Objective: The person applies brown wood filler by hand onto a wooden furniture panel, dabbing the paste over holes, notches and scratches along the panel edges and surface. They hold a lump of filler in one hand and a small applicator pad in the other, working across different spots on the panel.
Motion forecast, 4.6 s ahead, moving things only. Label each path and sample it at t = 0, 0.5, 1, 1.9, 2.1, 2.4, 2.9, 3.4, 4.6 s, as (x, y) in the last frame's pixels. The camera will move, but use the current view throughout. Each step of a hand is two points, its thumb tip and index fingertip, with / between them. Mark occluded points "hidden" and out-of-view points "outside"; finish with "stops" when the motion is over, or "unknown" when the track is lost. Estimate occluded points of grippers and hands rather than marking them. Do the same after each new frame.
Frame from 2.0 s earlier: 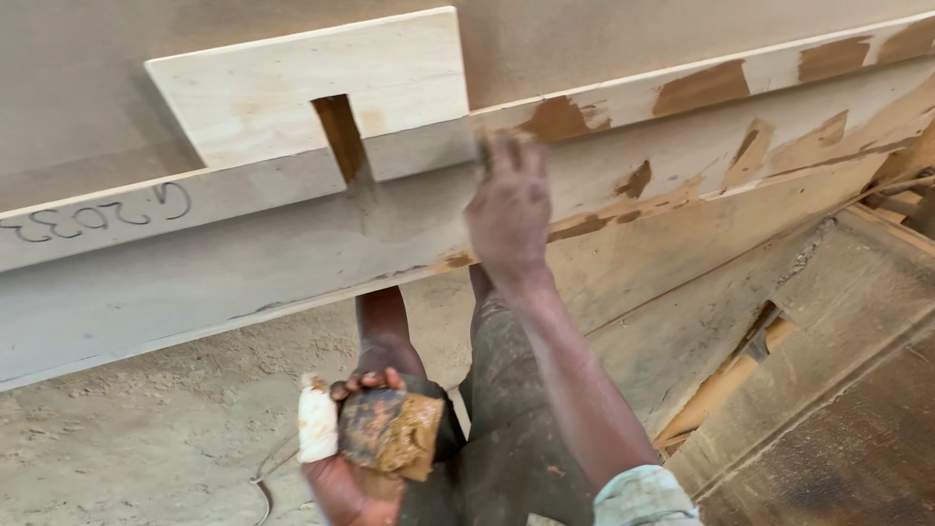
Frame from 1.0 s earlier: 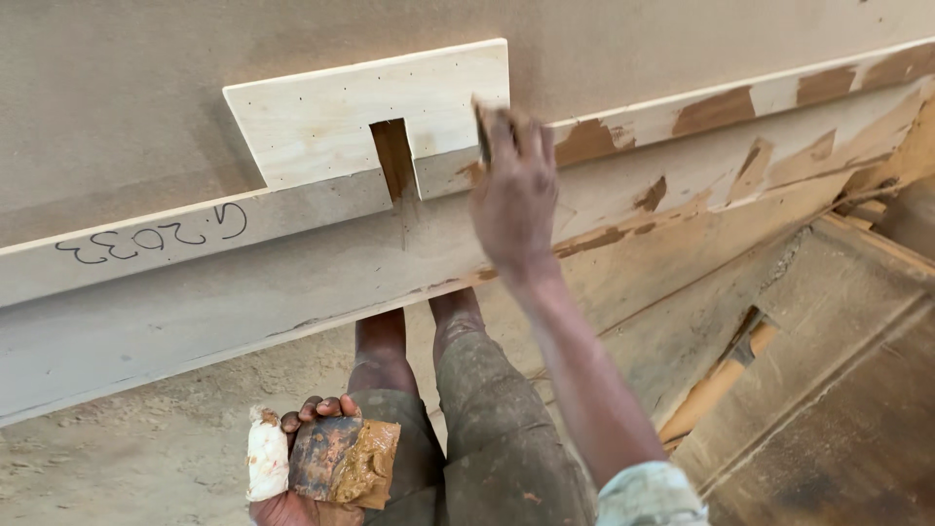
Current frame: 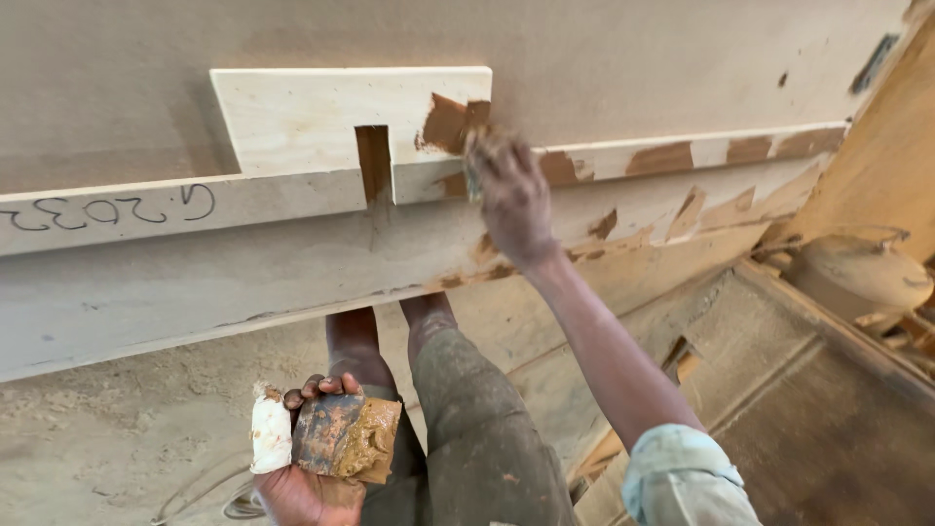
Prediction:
metal plate with a lump of brown filler: (346, 437) (365, 432) (362, 433) (356, 429) (357, 432) (343, 429) (341, 432) (347, 432) (339, 437)
small filler-smeared scraper: (478, 161) (478, 206) (527, 170) (501, 169) (481, 209) (526, 112) (510, 145) (431, 211) (429, 181)
left hand: (265, 418)/(292, 412) (287, 408)/(311, 403) (288, 414)/(311, 403) (278, 411)/(301, 395) (281, 415)/(304, 406) (266, 412)/(291, 405) (265, 420)/(291, 407) (265, 417)/(290, 406) (262, 424)/(290, 407)
right hand: (485, 166)/(468, 135) (503, 208)/(470, 186) (544, 182)/(518, 163) (516, 170)/(479, 140) (496, 221)/(463, 195) (552, 131)/(519, 108) (533, 157)/(503, 148) (446, 222)/(413, 189) (456, 185)/(414, 159)

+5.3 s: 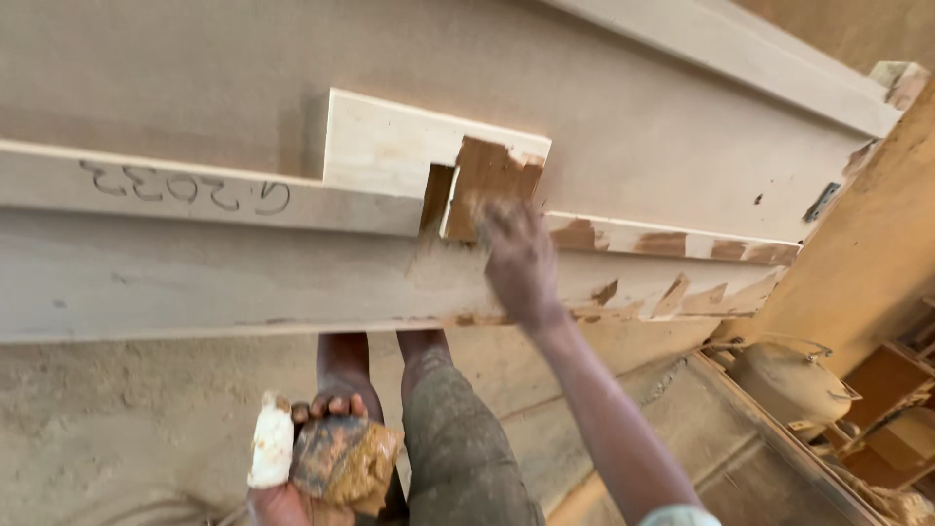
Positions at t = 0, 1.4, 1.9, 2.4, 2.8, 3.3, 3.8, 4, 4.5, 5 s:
metal plate with a lump of brown filler: (346, 460) (368, 443) (374, 443) (373, 450) (363, 454) (345, 464) (360, 461) (349, 458) stops
small filler-smeared scraper: (489, 224) (531, 213) (518, 261) (446, 242) (569, 174) (508, 175) (469, 165) (543, 154) (524, 158) (517, 170)
left hand: (265, 421)/(296, 413) (292, 403)/(320, 398) (300, 410)/(327, 399) (301, 418)/(328, 409) (293, 422)/(320, 412) (270, 437)/(299, 419) (285, 432)/(317, 417) (275, 432)/(304, 419) stops
right hand: (507, 224)/(471, 195) (540, 218)/(524, 189) (522, 272)/(509, 246) (501, 261)/(449, 243) (561, 195)/(570, 162) (498, 194)/(494, 159) (490, 196)/(476, 155) (555, 169)/(537, 137) (544, 178)/(532, 142) (541, 189)/(508, 161)

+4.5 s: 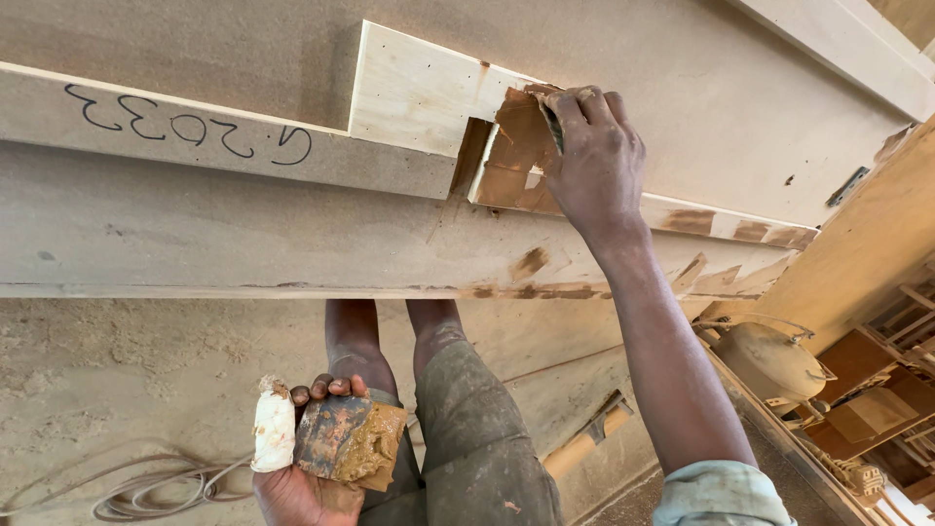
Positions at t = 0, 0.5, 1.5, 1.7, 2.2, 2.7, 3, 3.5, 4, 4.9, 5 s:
metal plate with a lump of brown filler: (351, 441) (349, 440) (352, 440) (348, 437) (376, 433) (384, 431) (430, 392) (451, 334) (397, 343) (382, 330) (384, 330)
small filler-smeared scraper: (551, 120) (544, 133) (578, 140) (603, 131) (565, 160) (550, 159) (522, 215) (507, 128) (563, 128) (508, 159) (524, 156)
left hand: (269, 412)/(301, 401) (273, 409)/(304, 400) (271, 417)/(304, 397) (270, 412)/(303, 400) (302, 404)/(331, 395) (311, 402)/(337, 386) (369, 357)/(387, 352) (410, 298)/(429, 299) (374, 295)/(389, 310) (356, 287)/(375, 293) (360, 285)/(377, 293)
right hand: (571, 144)/(562, 102) (568, 156)/(534, 123) (589, 159)/(570, 127) (621, 148)/(603, 109) (589, 176)/(551, 143) (562, 181)/(554, 148) (542, 229)/(523, 193) (508, 119)/(509, 90) (565, 157)/(558, 109) (505, 168)/(502, 145) (523, 173)/(525, 141)

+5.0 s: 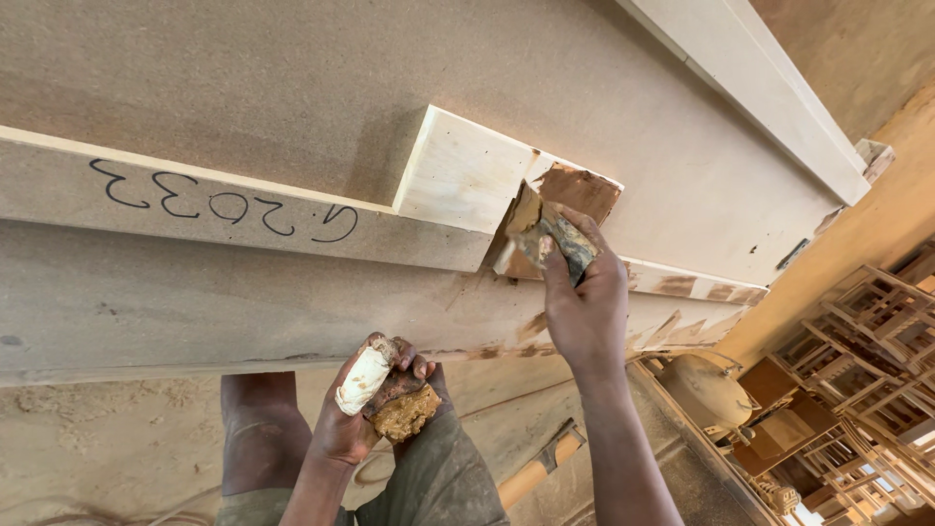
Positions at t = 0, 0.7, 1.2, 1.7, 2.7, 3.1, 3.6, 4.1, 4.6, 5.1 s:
small filler-smeared scraper: (549, 234) (520, 150) (579, 159) (567, 146) (497, 193) (516, 218) (431, 229) (454, 223) (428, 286) (441, 289)
left hand: (377, 357)/(393, 364) (374, 360)/(392, 365) (372, 356)/(393, 357) (373, 356)/(392, 354) (373, 349)/(393, 353) (371, 357)/(392, 356) (367, 364)/(391, 360) (352, 365)/(376, 364) (350, 360)/(374, 361) (351, 367)/(379, 364)
right hand: (549, 251)/(550, 219) (498, 198)/(490, 146) (588, 176)/(568, 141) (582, 149)/(543, 130) (524, 231)/(498, 177) (535, 263)/(517, 199) (461, 267)/(431, 188) (489, 262)/(443, 205) (455, 316)/(421, 252) (468, 332)/(442, 264)

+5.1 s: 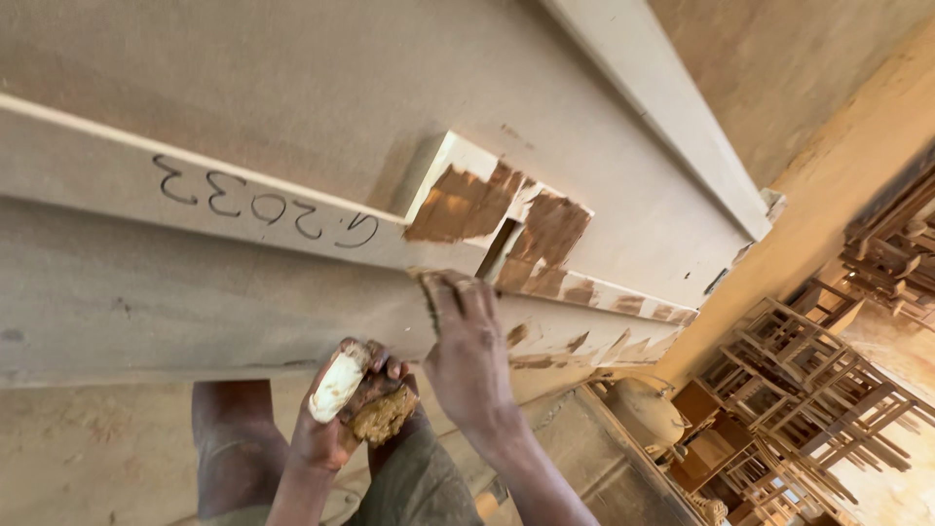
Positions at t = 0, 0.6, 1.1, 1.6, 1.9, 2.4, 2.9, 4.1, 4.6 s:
metal plate with a lump of brown filler: (378, 408) (383, 410) (377, 402) (383, 400) (386, 403) (393, 403) (378, 405) (345, 420) (366, 418)
small filler-smeared scraper: (430, 295) (436, 266) (477, 177) (430, 292) (525, 220) (465, 276) (582, 243) (420, 230) (473, 213)
left hand: (344, 367)/(368, 365) (351, 364)/(375, 368) (342, 361)/(367, 364) (344, 363)/(364, 358) (341, 372)/(361, 360) (352, 367)/(365, 363) (331, 370)/(347, 365) (295, 380)/(314, 377) (322, 384)/(338, 381)
right hand: (451, 335)/(432, 273) (464, 296)/(429, 235) (493, 223)/(485, 161) (470, 300)/(429, 259) (544, 247)/(522, 196) (491, 312)/(457, 271) (581, 241)/(580, 254) (420, 256)/(413, 224) (481, 274)/(464, 211)

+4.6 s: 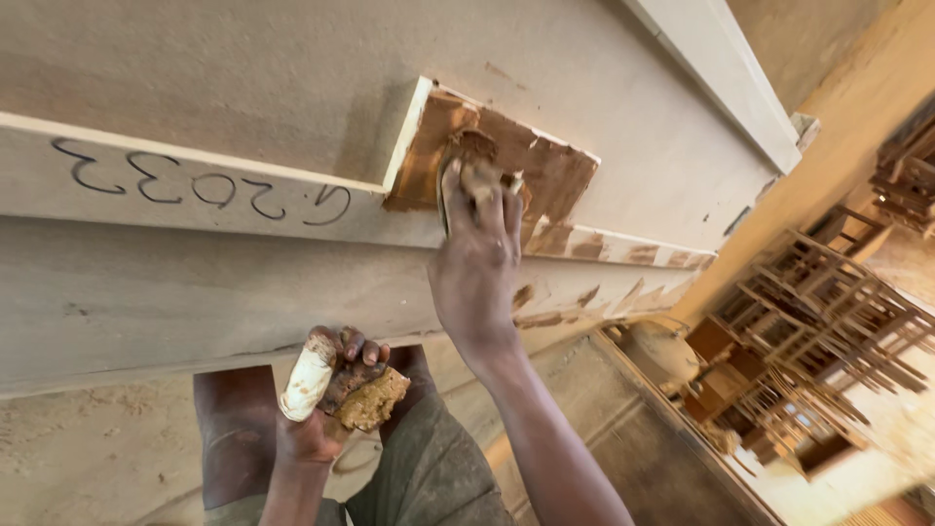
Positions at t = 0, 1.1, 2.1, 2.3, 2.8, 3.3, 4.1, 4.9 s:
metal plate with a lump of brown filler: (365, 394) (386, 392) (335, 494) (340, 493) (358, 496) (350, 504) (330, 513) outside
small filler-smeared scraper: (460, 168) (470, 157) (450, 280) (507, 256) (537, 198) (503, 170) (467, 153) (510, 178)
left hand: (314, 365)/(333, 358) (342, 361)/(354, 359) (275, 469)/(292, 445) (281, 479)/(298, 447) (295, 506)/(304, 457) (285, 498)/(303, 461) (259, 503)/(279, 477) outside/(225, 494)
right hand: (474, 236)/(449, 166) (478, 183)/(464, 130) (455, 289)/(450, 257) (514, 257)/(506, 244) (548, 198)/(555, 180) (517, 173)/(519, 163) (492, 155)/(501, 124) (507, 181)/(510, 163)

